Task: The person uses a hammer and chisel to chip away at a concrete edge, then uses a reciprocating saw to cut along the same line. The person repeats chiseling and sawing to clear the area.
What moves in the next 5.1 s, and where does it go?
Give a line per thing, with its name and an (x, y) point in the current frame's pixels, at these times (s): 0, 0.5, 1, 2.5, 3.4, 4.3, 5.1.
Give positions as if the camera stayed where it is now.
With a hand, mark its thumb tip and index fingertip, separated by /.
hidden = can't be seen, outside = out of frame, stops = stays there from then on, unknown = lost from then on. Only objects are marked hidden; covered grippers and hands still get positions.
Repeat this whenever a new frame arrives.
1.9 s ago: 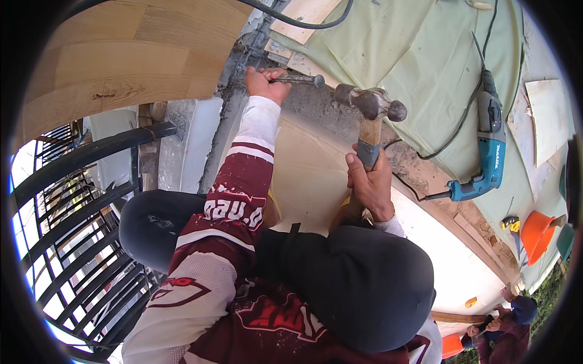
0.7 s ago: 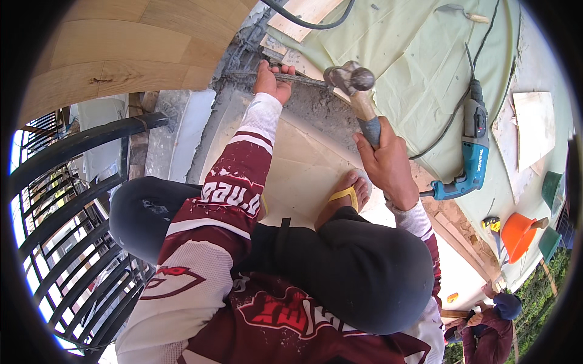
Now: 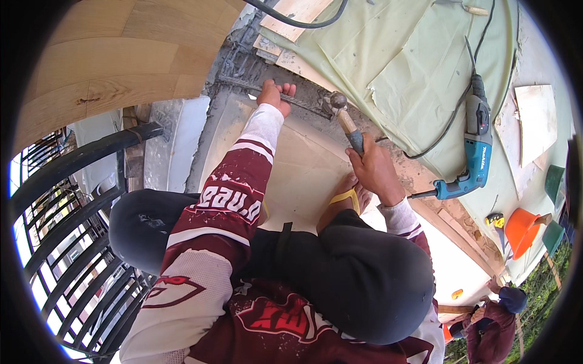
ball-peen hammer with wooden handle: (353, 136) (359, 161) (352, 169) (377, 166) (369, 165) (367, 137) (389, 146)
steel rebar chisel: (273, 94) (272, 102) (269, 101) (275, 109) (263, 93) (267, 82) (274, 87)
left hand: (270, 79)/(274, 85) (263, 86)/(273, 92) (262, 87)/(270, 94) (268, 100)/(269, 98) (255, 87)/(256, 82) (263, 77)/(264, 76) (271, 84)/(268, 83)
right hand: (348, 150)/(359, 141) (348, 168)/(358, 164) (340, 173)/(349, 166) (367, 171)/(371, 175) (357, 173)/(363, 168) (349, 138)/(348, 137) (373, 149)/(372, 147)

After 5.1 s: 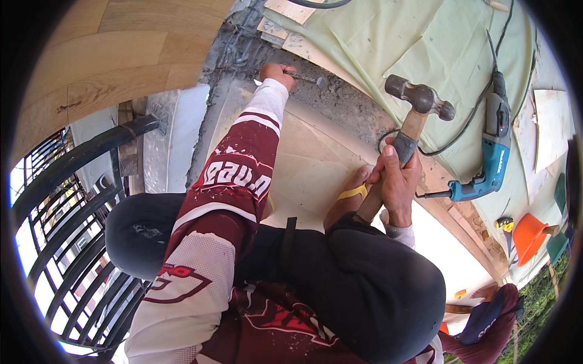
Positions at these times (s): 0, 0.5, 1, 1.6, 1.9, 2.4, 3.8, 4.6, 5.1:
ball-peen hammer with wooden handle: (405, 144) (408, 126) (397, 94) (411, 114) (424, 96) (432, 107) (425, 122) (432, 155) (416, 146)
steel rebar chisel: (281, 72) (274, 64) (289, 77) (296, 96) (306, 108) (317, 121) (274, 91) (267, 56) (271, 50)
left hand: (278, 69)/(275, 68) (274, 62)/(273, 60) (283, 72)/(281, 69) (291, 82)/(293, 84) (306, 88)/(308, 93) (323, 104)/(321, 107) (257, 78)/(267, 73) (255, 53)/(251, 50) (259, 48)/(254, 46)
right hand: (388, 146)/(387, 143) (378, 118)/(375, 113) (373, 97)/(371, 100) (392, 113)/(389, 115) (412, 91)/(408, 99) (424, 106)/(434, 109) (414, 124)/(424, 117) (424, 151)/(448, 131) (399, 144)/(412, 120)

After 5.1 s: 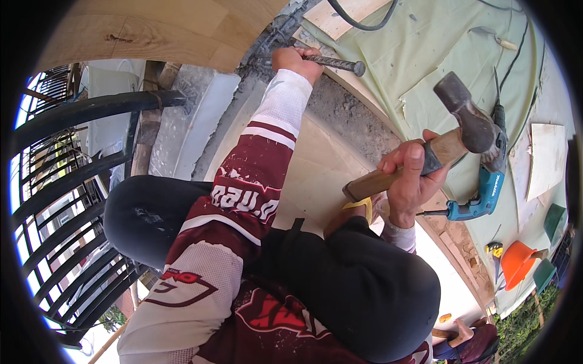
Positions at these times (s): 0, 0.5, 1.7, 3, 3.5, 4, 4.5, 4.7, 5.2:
ball-peen hammer with wooden handle: (432, 156) (452, 164) (511, 206) (430, 154) (420, 139) (420, 128) (421, 150) (418, 150) (429, 158)
steel rebar chisel: (304, 57) (303, 56) (300, 53) (288, 80) (277, 100) (287, 104) (311, 87) (307, 91) (323, 127)
left hand: (293, 53)/(290, 51) (283, 44)/(290, 46) (278, 40)/(293, 44) (279, 58)/(276, 70) (274, 81)/(284, 93) (295, 102)/(302, 115) (322, 83)/(330, 92) (317, 89)/(324, 99) (327, 111)/(327, 122)
right hand: (420, 151)/(429, 135) (440, 165)/(443, 147) (532, 185)/(523, 169) (407, 148)/(416, 141) (402, 134)/(408, 128) (403, 124)/(410, 118) (405, 146)/(412, 142) (402, 145)/(407, 141) (416, 152)/(419, 147)

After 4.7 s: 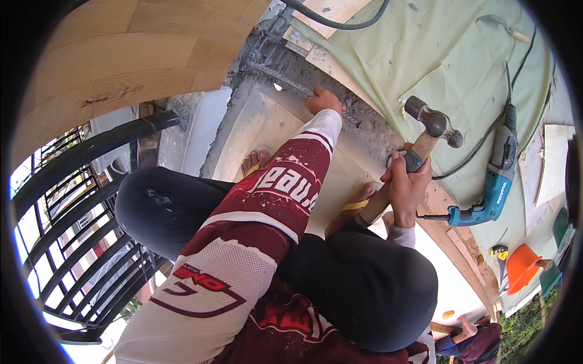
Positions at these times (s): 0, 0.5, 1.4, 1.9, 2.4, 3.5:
ball-peen hammer with wooden handle: (414, 159) (426, 166) (446, 110) (453, 84) (454, 80) (454, 75)
steel rebar chisel: (305, 91) (317, 134) (369, 114) (397, 77) (413, 75) (410, 54)
left hand: (315, 88)/(324, 97) (321, 116)/(321, 128) (375, 127)/(366, 141) (408, 74)/(397, 86) (419, 98)/(408, 72) (391, 132)/(388, 122)
right hand: (397, 153)/(404, 147) (413, 159)/(418, 152) (451, 77)/(459, 71) (452, 88)/(457, 76) (452, 89)/(458, 78) (477, 201)/(484, 218)

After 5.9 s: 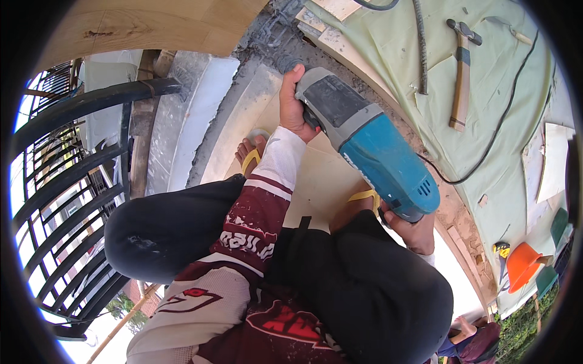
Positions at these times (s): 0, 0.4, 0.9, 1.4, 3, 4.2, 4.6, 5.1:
teal Makita rotary hammer drill: (364, 132) (363, 108) (359, 78) (306, 95) (347, 36) (376, 105) (316, 102) (368, 92)
left hand: (296, 65)/(320, 71) (290, 51)/(312, 55) (278, 32)/(307, 34) (239, 50)/(282, 40) (265, 14)/(295, 11) (289, 39)/(318, 43) (252, 50)/(288, 47) (286, 33)/(312, 37)
right hand: (388, 215)/(391, 193) (399, 190)/(406, 167) (413, 153)/(425, 125) (367, 171)/(373, 111) (413, 109)/(423, 68) (405, 186)/(419, 153) (368, 179)/(385, 122) (411, 178)/(430, 140)

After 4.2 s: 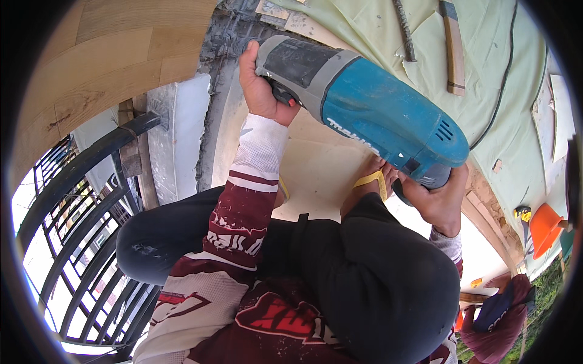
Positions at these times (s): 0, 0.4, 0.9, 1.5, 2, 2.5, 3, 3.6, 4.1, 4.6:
teal Makita rotary hammer drill: (353, 96) (288, 107) (340, 84) (343, 105) (353, 95) (354, 98) (274, 86) (322, 77) (347, 53) (325, 0)
left hand: (246, 45)/(279, 39) (217, 65)/(252, 51) (241, 41)/(271, 34) (263, 55)/(288, 55) (278, 44)/(298, 46) (267, 43)/(291, 43) (205, 54)/(242, 32) (233, 34)/(269, 27) (242, 25)/(271, 16) (229, 9)/outside
right hand: (401, 178)/(413, 138) (357, 179)/(364, 115) (404, 172)/(422, 125) (386, 178)/(396, 149) (397, 160)/(404, 137) (400, 170)/(413, 140) (343, 161)/(335, 79) (386, 164)/(406, 102) (419, 126)/(428, 88) (411, 23)/(404, 2)

